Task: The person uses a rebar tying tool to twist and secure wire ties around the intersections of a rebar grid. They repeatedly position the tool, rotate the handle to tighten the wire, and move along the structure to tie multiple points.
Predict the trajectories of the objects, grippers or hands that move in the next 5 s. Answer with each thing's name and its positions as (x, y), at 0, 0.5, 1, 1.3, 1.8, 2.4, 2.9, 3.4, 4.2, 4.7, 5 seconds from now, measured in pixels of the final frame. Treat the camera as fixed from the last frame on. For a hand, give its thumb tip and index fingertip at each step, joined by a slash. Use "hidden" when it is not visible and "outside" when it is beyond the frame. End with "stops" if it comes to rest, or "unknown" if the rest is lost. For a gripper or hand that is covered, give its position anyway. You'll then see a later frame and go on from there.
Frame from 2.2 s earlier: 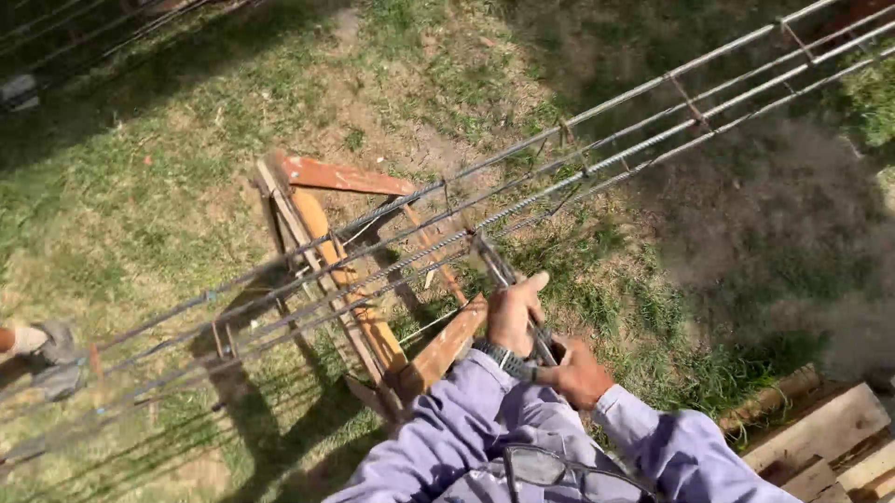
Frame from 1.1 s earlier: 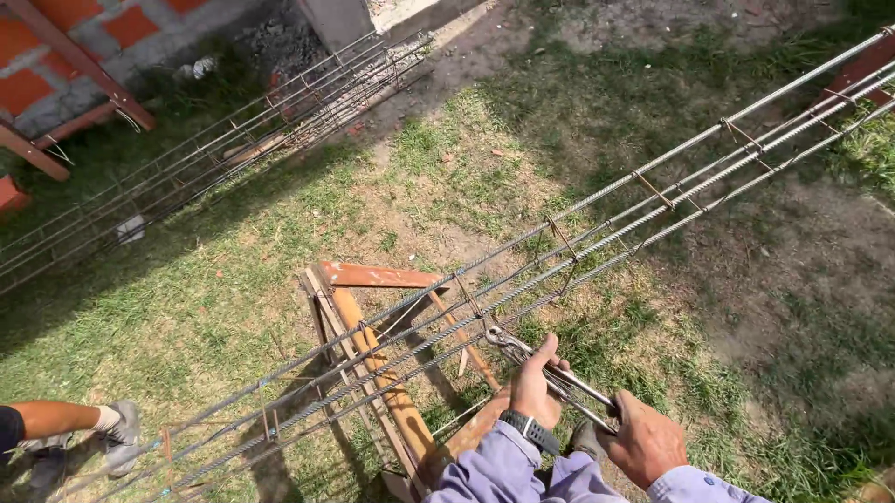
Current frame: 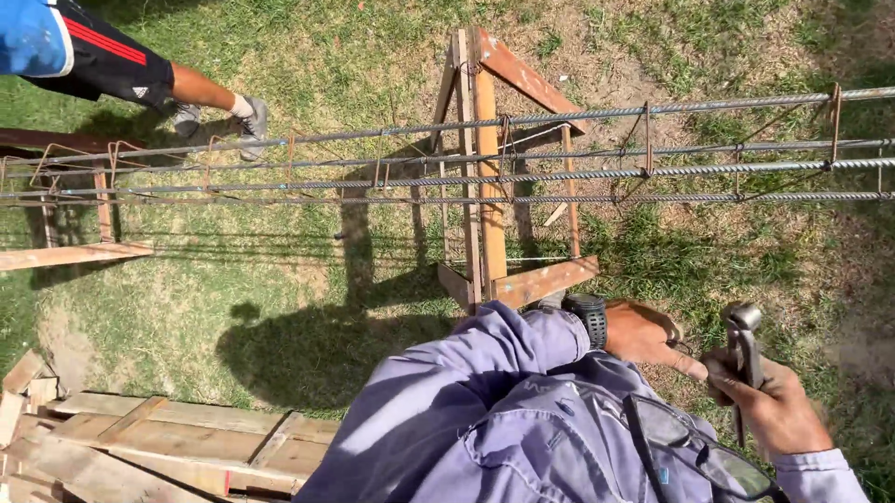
steel rebar tying pincers: (743, 361) (767, 355) (822, 349) (807, 384) (842, 350) (677, 338) (758, 375) (675, 366) (413, 206) (418, 198) (412, 192)
bundle of thin tie wire: (678, 347) (652, 327) (666, 320) (683, 341) (620, 339) (568, 341) (413, 333) (357, 353) (376, 201) (404, 203) (397, 199)
left hand: (702, 383)/(655, 350) (661, 334)/(649, 346) (660, 330)/(668, 345) (677, 344)/(681, 353) (625, 344)/(612, 355) (560, 348)/(551, 359) (418, 335)/(424, 334) (357, 356)/(365, 349) (379, 206)/(380, 187) (407, 210)/(404, 193) (397, 204)/(409, 198)
right hand: (713, 373)/(704, 365) (729, 361)/(730, 374) (779, 340)/(777, 374) (813, 322)/(810, 341) (802, 374)/(791, 383) (718, 333)/(678, 329) (743, 358)/(738, 337) (646, 356)/(648, 358) (386, 195)/(406, 174) (386, 184)/(402, 185) (383, 187)/(398, 186)

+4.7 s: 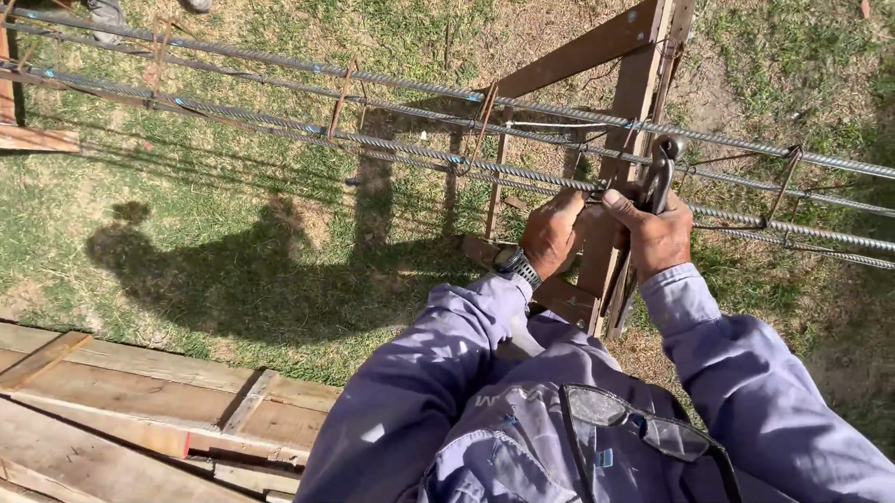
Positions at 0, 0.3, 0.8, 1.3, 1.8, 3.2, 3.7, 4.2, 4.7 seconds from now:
steel rebar tying pincers: (649, 217) (650, 210) (647, 216) (662, 198) (634, 228) (659, 246) (654, 250) (647, 254) (637, 244)
bundle of thin tie wire: (582, 204) (587, 201) (594, 196) (595, 193) (595, 205) stops
left hand: (585, 213)/(587, 192) (595, 211)/(598, 201) (606, 205)/(595, 202) (603, 196)/(598, 199) (579, 208)/(574, 212) (587, 217)/(578, 202) (606, 226)/(595, 206) (593, 208)/(590, 203) (594, 212)/(589, 210)
right hand: (603, 187)/(619, 191) (604, 191)/(620, 193) (603, 185)/(619, 188) (646, 159)/(634, 165) (615, 222)/(630, 219) (642, 193)/(642, 189) (654, 186)/(633, 184) (659, 177)/(633, 175) (651, 174)/(626, 183)

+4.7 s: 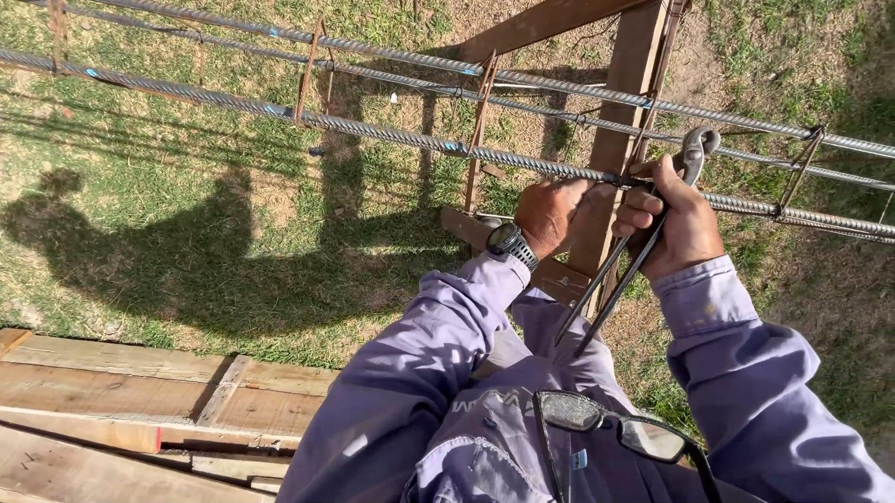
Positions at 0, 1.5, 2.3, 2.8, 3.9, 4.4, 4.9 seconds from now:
steel rebar tying pincers: (646, 235) (621, 160) (637, 166) (669, 192) (609, 311) (593, 294) (591, 259)
bundle of thin tie wire: (594, 182) (547, 279) (508, 251) (535, 267) (542, 255) (535, 249) (557, 244)
left hand: (590, 193)/(584, 190) (575, 208)/(560, 174) (587, 200)/(592, 189) (582, 216)/(574, 218) (590, 199)/(599, 187) (591, 200)/(593, 190) (607, 227)/(577, 216)
right hand: (663, 157)/(635, 166) (589, 178)/(609, 173) (623, 178)/(623, 159) (629, 207)/(637, 176) (583, 314)/(574, 277) (572, 286)/(560, 268) (554, 312)/(572, 315)

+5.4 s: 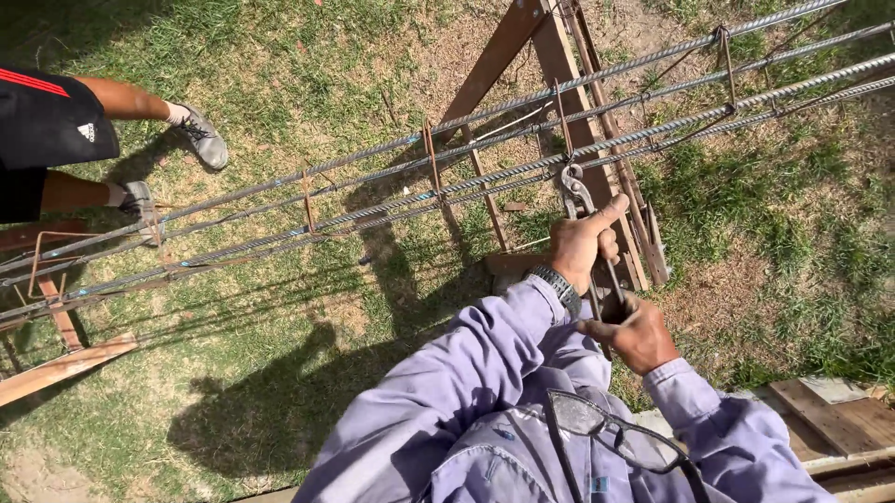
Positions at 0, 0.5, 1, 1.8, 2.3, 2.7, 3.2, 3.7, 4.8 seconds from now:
steel rebar tying pincers: (593, 245) (590, 228) (575, 249) (572, 258) (602, 275) (671, 283) (785, 241) (781, 228) outside
bundle of thin tie wire: (594, 249) (590, 255) (575, 268) (570, 271) (599, 275) (606, 263) (677, 285) (700, 274) (706, 286)
left hand: (627, 196)/(608, 235) (645, 231)/(607, 242) (599, 243)/(593, 243) (583, 257)/(569, 257) (628, 240)/(620, 263) (637, 249)/(629, 258) (697, 249)/(681, 298) (717, 248)/(694, 306) (724, 284)/(715, 312)
right hand: (578, 328)/(595, 315) (590, 328)/(599, 318) (550, 341)/(577, 348) (555, 339)/(564, 344) (588, 365)/(616, 363) (656, 347)/(654, 332) (750, 228)/(729, 232) (731, 239)/(736, 244) outside

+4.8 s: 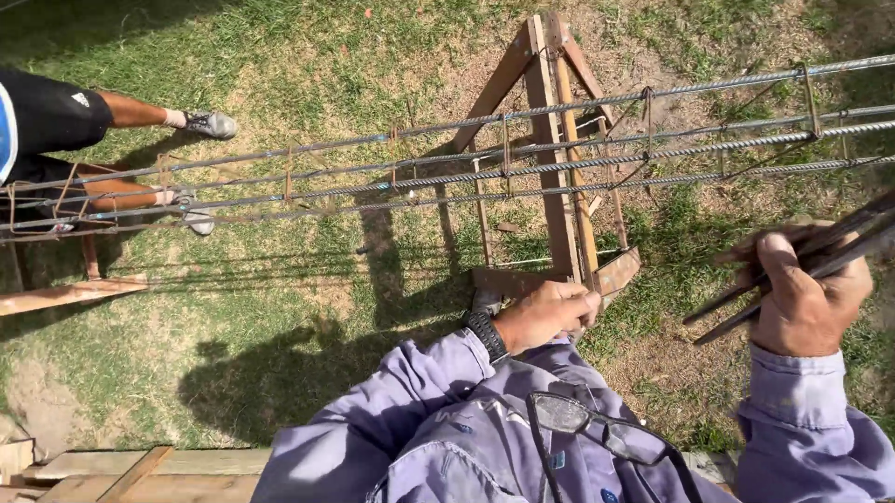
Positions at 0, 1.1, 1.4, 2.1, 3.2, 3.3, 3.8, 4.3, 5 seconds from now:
steel rebar tying pincers: (811, 261) (466, 245) (424, 246) (447, 231) (356, 245) (341, 248) (349, 237) (361, 238) (373, 230)
bundle of thin tie wire: (585, 300) (354, 304) (350, 274) (360, 273) (172, 273) (142, 240) (120, 217) (57, 221) (27, 210)
rusty rectangular stirrup: (393, 156) (393, 156) (420, 151) (461, 159) stops
rusty rectangular stirrup: (288, 175) (288, 175) (288, 175) (288, 175) (288, 175) (288, 175) (178, 179) (189, 188) (189, 188)
rusty rectangular stirrup: (165, 182) (165, 182) (165, 182) (165, 182) (165, 182) (165, 182) (165, 182) (90, 195) (72, 203)
left hand: (597, 300)/(589, 324) (356, 298)/(367, 302) (355, 271)/(362, 264) (363, 269)/(369, 270) (175, 261)/(180, 266) (146, 227)/(148, 231) (122, 205)/(130, 208) (52, 211)/(68, 202) (31, 194)/(58, 208)
right hand: (766, 237)/(765, 241) (445, 213)/(447, 225) (400, 221)/(407, 231) (430, 217)/(435, 220) (345, 229)/(350, 232) (329, 231)/(336, 234) (337, 222)/(343, 231) (349, 230)/(354, 232) (362, 236)/(375, 240)

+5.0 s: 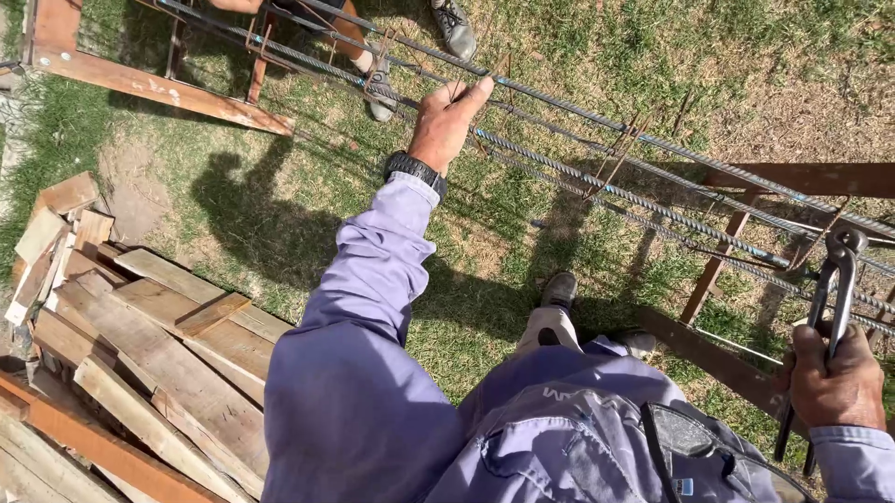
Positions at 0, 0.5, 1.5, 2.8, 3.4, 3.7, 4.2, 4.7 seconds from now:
steel rebar tying pincers: (828, 335) (824, 334) (836, 362) (792, 340) (786, 327) (791, 322) outside outside
bundle of thin tie wire: (459, 95) (418, 128) (445, 136) (633, 257) (645, 261) (650, 267) (666, 248) (674, 245)
rusty rectangular stirrup: (615, 162) (615, 162) (615, 162) (810, 223) (771, 216) (775, 215) stops
rusty rectangular stirrup: (482, 101) (477, 106) (471, 99) (612, 149) stops
left hand: (489, 83)/(484, 107) (432, 111)/(436, 129) (451, 124)/(458, 129) (663, 261)/(635, 269) (677, 265)/(650, 275) (669, 264)/(664, 278) (671, 251)/(685, 248) (688, 249)/(687, 243)
right hand: (803, 331)/(809, 341) (803, 326)/(811, 336) (819, 356)/(812, 366) (770, 345)/(781, 339) (772, 324)/(786, 319) (776, 322)/(791, 323) outside outside

